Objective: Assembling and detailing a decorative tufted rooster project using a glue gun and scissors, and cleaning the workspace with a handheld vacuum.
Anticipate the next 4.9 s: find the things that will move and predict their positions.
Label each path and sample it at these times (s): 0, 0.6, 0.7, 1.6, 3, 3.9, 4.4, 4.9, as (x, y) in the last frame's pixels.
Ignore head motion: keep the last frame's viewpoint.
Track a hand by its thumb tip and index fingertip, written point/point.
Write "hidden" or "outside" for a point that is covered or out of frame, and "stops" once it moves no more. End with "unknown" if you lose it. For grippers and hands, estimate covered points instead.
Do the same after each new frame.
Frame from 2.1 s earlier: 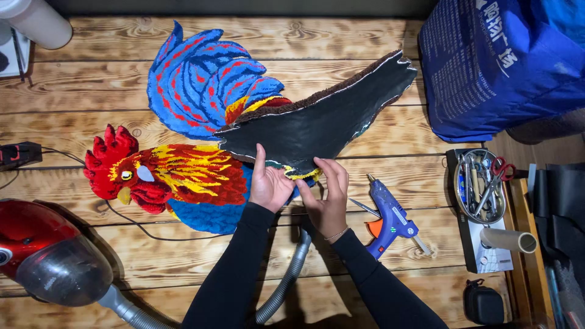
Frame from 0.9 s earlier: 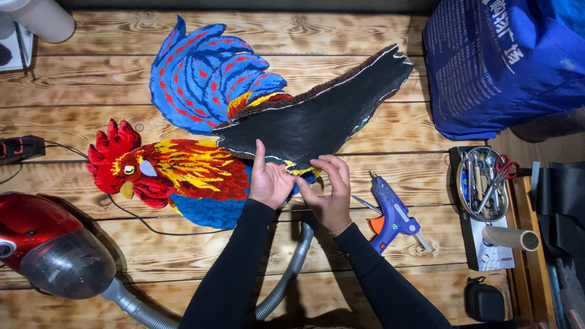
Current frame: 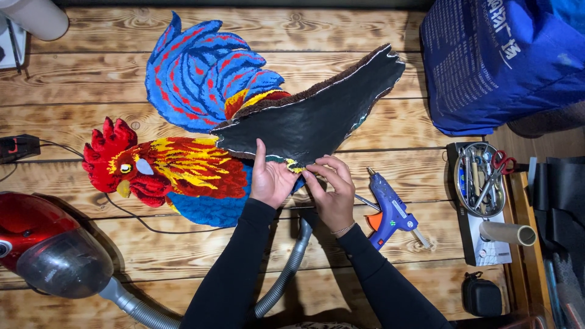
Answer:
brown tufted piece with black backing and yellow trim: (309, 118) (307, 118) (307, 118) (308, 117) (305, 117) (305, 118) (294, 130) (299, 130)
left hand: (257, 139)/(294, 134) (257, 138)/(296, 134) (256, 138)/(296, 135) (257, 138)/(295, 134) (259, 140)/(292, 129) (261, 140)/(299, 137) (278, 158)/(284, 154) (295, 167)/(299, 166)
right hand: (306, 175)/(310, 167) (305, 173)/(310, 163) (305, 172)/(311, 162) (305, 172)/(319, 157) (310, 173)/(315, 168) (308, 169)/(323, 165) (308, 166)/(313, 162) (313, 167)/(311, 163)

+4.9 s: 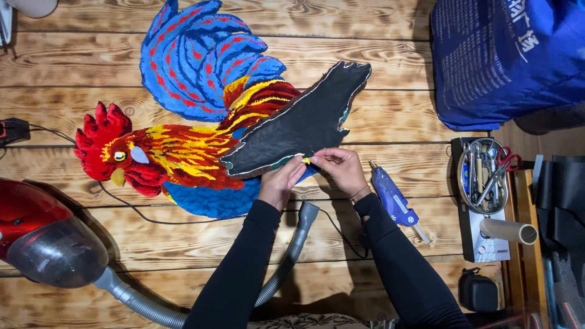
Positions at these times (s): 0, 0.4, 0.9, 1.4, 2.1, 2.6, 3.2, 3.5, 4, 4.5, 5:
left hand: (297, 159)/(302, 158) (298, 160)/(301, 160) (298, 160)/(302, 160) (293, 156)/(297, 156) (287, 158)/(296, 157) stops
right hand: (316, 160)/(314, 156) (319, 158)/(315, 155) (321, 161)/(317, 157) (321, 155)/(317, 155) (330, 162)/(325, 164) (343, 174)/(340, 177) (322, 175)/(323, 162) (314, 180)/(315, 162) (312, 176)/(313, 157) (318, 172)/(323, 150) (316, 172)/(316, 156)

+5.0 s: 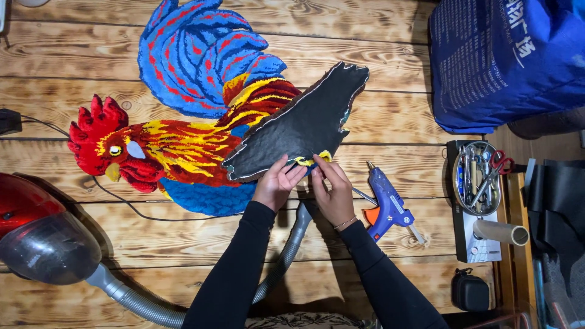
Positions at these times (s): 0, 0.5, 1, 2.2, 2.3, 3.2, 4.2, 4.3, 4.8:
brown tufted piece with black backing and yellow trim: (303, 123) (302, 123) (302, 123) (309, 111) (310, 110) (316, 103) (309, 103) stops
left hand: (284, 156)/(296, 157) (284, 156)/(295, 157) (284, 155)/(295, 156) (279, 145)/(302, 144) stops
right hand: (315, 172)/(315, 155) (316, 173)/(318, 153) (312, 176)/(311, 156) (312, 183)/(320, 152) (310, 182)/(322, 151) (314, 164)/(319, 163) stops

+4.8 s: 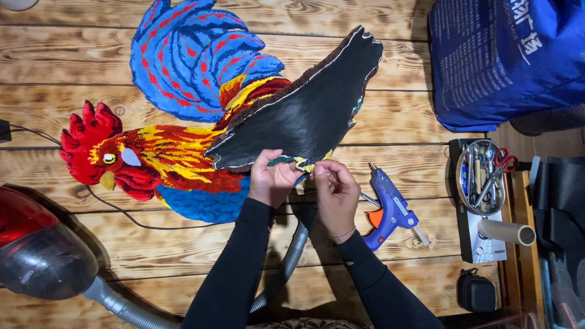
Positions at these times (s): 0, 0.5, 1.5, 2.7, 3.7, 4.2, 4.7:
brown tufted piece with black backing and yellow trim: (306, 109) (307, 109) (302, 111) (295, 120) stops
left hand: (277, 149)/(301, 151) (277, 149)/(295, 153) (277, 151)/(297, 154) (295, 159)/(299, 160) stops
right hand: (318, 169)/(317, 165) (314, 169)/(316, 164) (316, 167)/(318, 162) (316, 159)/(315, 153) (320, 157)/(319, 153) (320, 166)/(319, 153) (316, 169)/(319, 154)

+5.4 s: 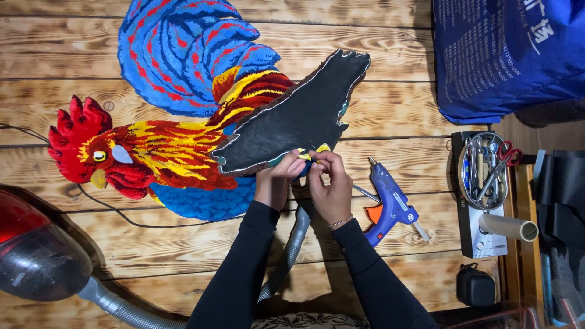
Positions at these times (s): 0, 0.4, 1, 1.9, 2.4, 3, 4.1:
right hand: (313, 165)/(318, 156) (319, 164)/(326, 154) (312, 169)/(321, 162) (308, 173)/(313, 170) (307, 168)/(310, 148) (305, 172)/(313, 142) (303, 183)/(306, 147)

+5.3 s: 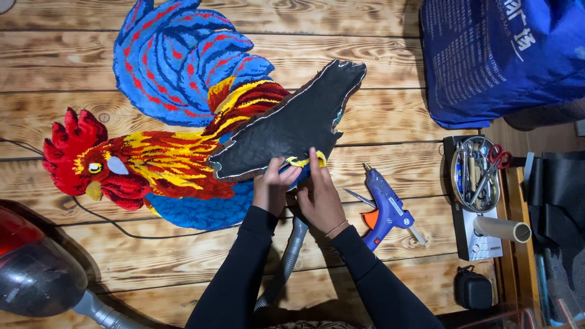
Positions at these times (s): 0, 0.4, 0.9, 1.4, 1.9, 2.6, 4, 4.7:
brown tufted piece with black backing and yellow trim: (292, 123) (299, 122) (298, 124) (297, 125) (299, 126) (300, 127) (349, 128) (334, 114)
left hand: (278, 158)/(286, 159) (283, 156)/(290, 156) (282, 159)/(290, 161) (281, 159)/(288, 163) (285, 162)/(289, 164) (284, 161)/(290, 166) (331, 170)/(326, 148) (320, 144)/(305, 125)
right hand: (304, 190)/(315, 148) (304, 193)/(324, 152) (302, 193)/(309, 153) (315, 176)/(310, 169) (301, 164)/(299, 176) (306, 158)/(298, 179) (321, 183)/(338, 151) (376, 224)/(387, 240)

